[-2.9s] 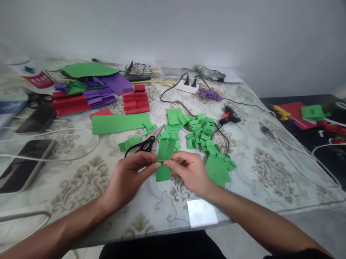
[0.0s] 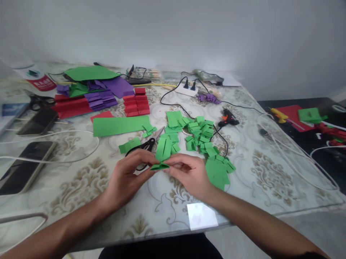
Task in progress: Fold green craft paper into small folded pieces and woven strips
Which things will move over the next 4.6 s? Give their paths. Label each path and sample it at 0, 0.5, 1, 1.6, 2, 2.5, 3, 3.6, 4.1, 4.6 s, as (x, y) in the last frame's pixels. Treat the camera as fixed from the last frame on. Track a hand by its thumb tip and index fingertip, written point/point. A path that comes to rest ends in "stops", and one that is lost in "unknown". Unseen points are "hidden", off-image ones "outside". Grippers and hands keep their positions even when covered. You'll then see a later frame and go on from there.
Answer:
green paper strip: (162, 157) (162, 155) (159, 154) (160, 167) (160, 170) (160, 173) (160, 176) stops
left hand: (157, 166)/(157, 165) (156, 163)/(153, 165) (158, 164)/(149, 151) (158, 165)/(156, 165) (158, 166)/(158, 162) (157, 165)/(158, 165) (157, 167)/(158, 168) (158, 164)/(160, 167) (161, 164)/(160, 162) (161, 169)/(156, 168)
right hand: (162, 169)/(163, 166) (164, 168)/(170, 168) (166, 163)/(172, 155) (163, 169)/(166, 155) (163, 168)/(164, 162) (162, 168)/(163, 164) (162, 168)/(163, 166) (168, 165)/(162, 163) (169, 164)/(163, 161) (169, 165)/(166, 165)

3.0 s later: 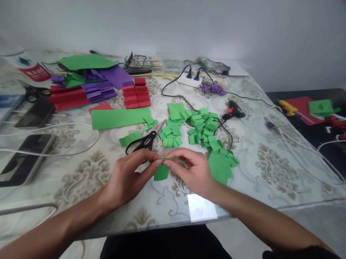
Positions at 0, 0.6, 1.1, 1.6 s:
right hand: (164, 162)/(165, 160) (170, 159)/(164, 156) stops

